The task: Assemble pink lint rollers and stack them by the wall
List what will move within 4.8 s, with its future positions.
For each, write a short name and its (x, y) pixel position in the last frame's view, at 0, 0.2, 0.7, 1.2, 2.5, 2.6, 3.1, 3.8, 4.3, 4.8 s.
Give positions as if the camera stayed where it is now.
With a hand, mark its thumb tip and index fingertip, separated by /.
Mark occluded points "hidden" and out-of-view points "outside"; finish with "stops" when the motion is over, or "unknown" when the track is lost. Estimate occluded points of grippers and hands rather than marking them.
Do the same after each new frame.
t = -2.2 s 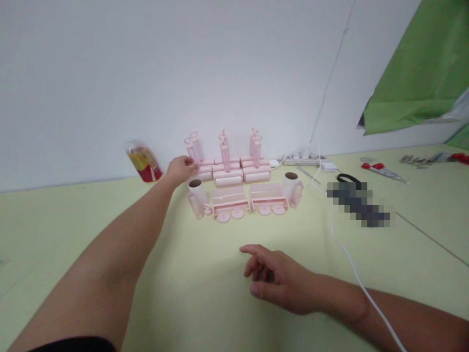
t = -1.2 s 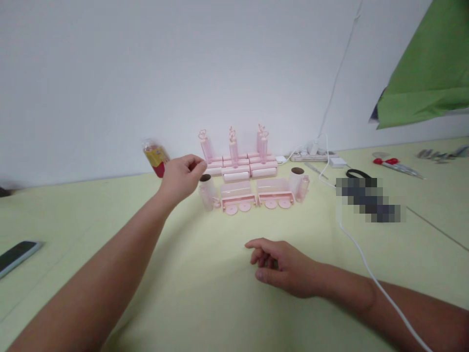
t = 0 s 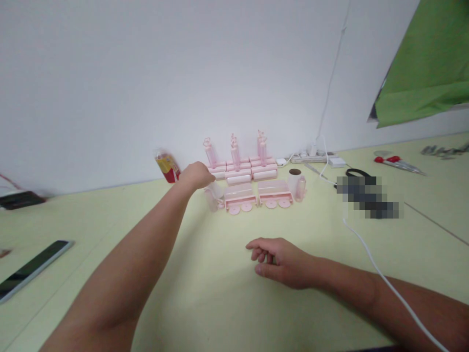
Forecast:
white adhesive roll: (215, 189) (222, 175) (268, 224) (267, 225) (266, 235) (266, 235) (267, 229) (271, 231) (275, 226) (267, 239)
round pink roll end cap: (234, 209) (234, 209) (235, 212) (238, 230) (249, 223) (249, 223) (251, 216) (258, 215) (263, 210) (274, 215)
round pink roll end cap: (247, 206) (247, 206) (247, 206) (247, 206) (247, 206) (247, 206) (247, 206) (247, 206) (247, 221) (246, 224)
left hand: (214, 178)/(209, 176) (212, 171)/(210, 174) (244, 215)/(245, 212) (244, 234)/(238, 224) (247, 231)/(247, 223) (248, 231)/(247, 223) (234, 215)/(225, 197) (244, 222)/(248, 214) (250, 227)/(248, 219) (248, 229)/(248, 222)
right hand: (258, 272)/(246, 251) (256, 260)/(249, 237) (260, 239)/(264, 234) (260, 243)/(262, 230) (258, 250)/(259, 237) (258, 250)/(258, 238) (260, 243)/(262, 236) (261, 239)/(263, 234) (266, 232)/(264, 220) (267, 233)/(271, 222)

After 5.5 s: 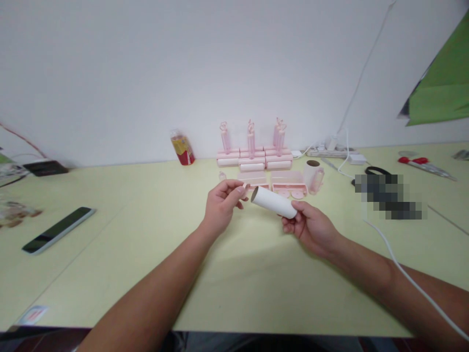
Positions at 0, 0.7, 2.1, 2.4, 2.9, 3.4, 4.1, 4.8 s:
white adhesive roll: (274, 202) (273, 203) (274, 203) (272, 208) (274, 207) (275, 212) (278, 214) (275, 217)
round pink roll end cap: (244, 189) (252, 194) (254, 195) (250, 202) (252, 201) (252, 213) (263, 226) (261, 232)
pink roller frame: (258, 186) (258, 186) (258, 186) (252, 187) (245, 201) (246, 214) (260, 206) (267, 203)
left hand: (245, 189)/(245, 186) (252, 197)/(252, 192) (246, 199)/(246, 187) (242, 204)/(244, 189) (244, 204)/(240, 208) (252, 219)/(247, 217) (260, 198)/(261, 216) (267, 207)/(265, 213)
right hand: (291, 202)/(297, 214) (289, 205)/(298, 221) (291, 204)/(299, 219) (288, 208)/(297, 223) (290, 207)/(299, 222) (291, 205)/(291, 212) (291, 200)/(291, 204) (288, 203)/(289, 206)

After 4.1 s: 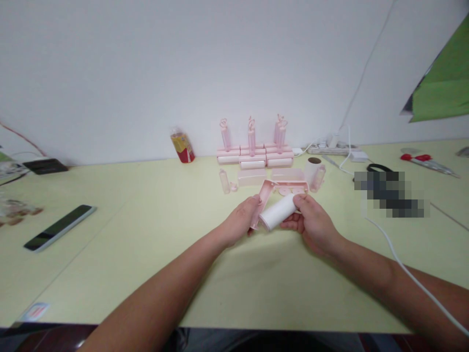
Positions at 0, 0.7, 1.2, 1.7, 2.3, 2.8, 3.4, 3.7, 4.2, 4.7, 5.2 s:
white adhesive roll: (279, 211) (277, 215) (282, 212) (286, 216) (284, 215) (287, 210) (282, 213) (283, 219) (286, 222) stops
round pink roll end cap: (264, 224) (263, 229) (269, 232) (272, 229) (277, 226) (278, 229) (276, 225) (277, 234) (276, 229) stops
pink roller frame: (262, 203) (269, 200) (267, 197) (273, 204) (274, 203) (276, 202) (269, 209) (270, 215) (271, 216) stops
left hand: (261, 196)/(262, 214) (268, 204)/(266, 211) (270, 204)/(272, 207) (275, 213)/(273, 201) (283, 230)/(274, 216) (278, 235)/(272, 223) (280, 230)/(263, 220) (282, 244)/(263, 230) (282, 234)/(272, 220) stops
right hand: (293, 197)/(292, 201) (289, 201)/(290, 203) (301, 194)/(291, 194) (289, 215)/(275, 208) (275, 234)/(279, 201) (278, 236)/(277, 202) (277, 235)/(273, 204) (276, 246)/(273, 209) (276, 239)/(279, 217) stops

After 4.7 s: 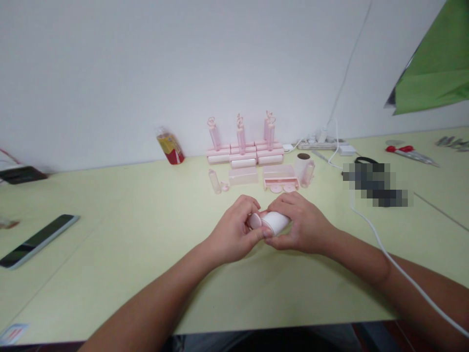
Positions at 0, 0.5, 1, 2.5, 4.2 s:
white adhesive roll: (276, 222) (277, 221) (277, 210) (273, 212) (271, 212)
round pink roll end cap: (267, 228) (267, 226) (262, 209) hidden hidden
pink roller frame: (260, 217) (261, 217) (258, 207) (267, 222) (267, 226)
left hand: (272, 233)/(258, 222) (271, 230)/(260, 221) (267, 224)/(262, 203) (259, 213)/(256, 202) unknown
right hand: (267, 238)/(268, 219) (268, 236)/(269, 218) (266, 225)/(270, 205) (272, 214)/(266, 203) (272, 221)/(268, 208)

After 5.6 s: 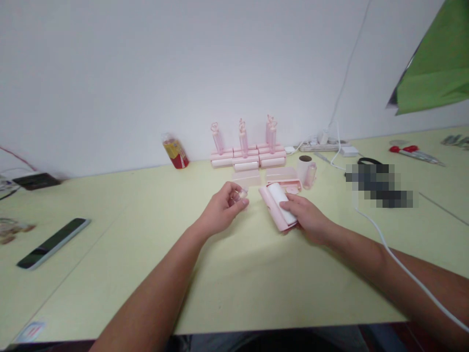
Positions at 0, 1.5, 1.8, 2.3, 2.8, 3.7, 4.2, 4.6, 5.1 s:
white adhesive roll: (282, 203) (285, 209) (285, 212) (284, 217) (287, 214) (313, 180) (321, 180) (323, 181) (351, 200)
pink roller frame: (273, 211) (274, 217) (274, 218) (272, 222) (275, 218) (304, 192) (312, 190) (312, 191) (334, 207)
translucent pink handle: (239, 195) (256, 221) (257, 223) (255, 225) (256, 220) (277, 206) (285, 201) (285, 203) (299, 212)
pink handle cap with loop: (240, 204) (240, 204) (240, 204) (240, 204) (240, 204) (242, 204) (261, 213) (261, 215) (271, 223)
left hand: (247, 201)/(243, 195) (266, 224)/(267, 229) (267, 226)/(268, 231) (267, 229)/(265, 233) (268, 226)/(269, 225) (248, 210)/(247, 198) (267, 216)/(255, 214) (268, 220)/(259, 217) (276, 227)/(272, 231)
right hand: (278, 204)/(275, 203) (278, 220)/(275, 200) (276, 222)/(273, 201) (273, 226)/(273, 205) (285, 205)/(274, 206) (291, 194)/(283, 194) (284, 200)/(287, 194) (283, 205)/(283, 198) (281, 213)/(278, 214)

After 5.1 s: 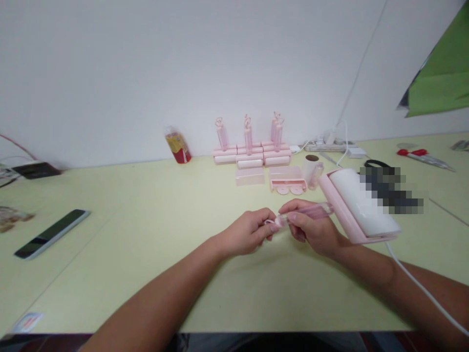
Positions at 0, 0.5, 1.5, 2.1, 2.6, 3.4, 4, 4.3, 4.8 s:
white adhesive roll: (363, 202) (358, 198) (350, 201) (350, 199) (360, 204) (367, 211) (363, 204) (361, 205) (360, 207)
left hand: (281, 227)/(275, 231) (280, 227)/(273, 232) (278, 228)/(271, 240) (284, 233)/(274, 243) (285, 230)/(280, 240) (285, 232)/(283, 238) (277, 229)/(277, 226) (280, 232)/(274, 233) (280, 233)/(266, 239)
right hand: (286, 213)/(282, 214) (288, 213)/(288, 218) (285, 217)/(292, 234) (286, 219)/(295, 237) (290, 219)/(296, 237) (289, 222)/(294, 240) (288, 213)/(295, 233) (285, 217)/(293, 234) (285, 219)/(293, 236)

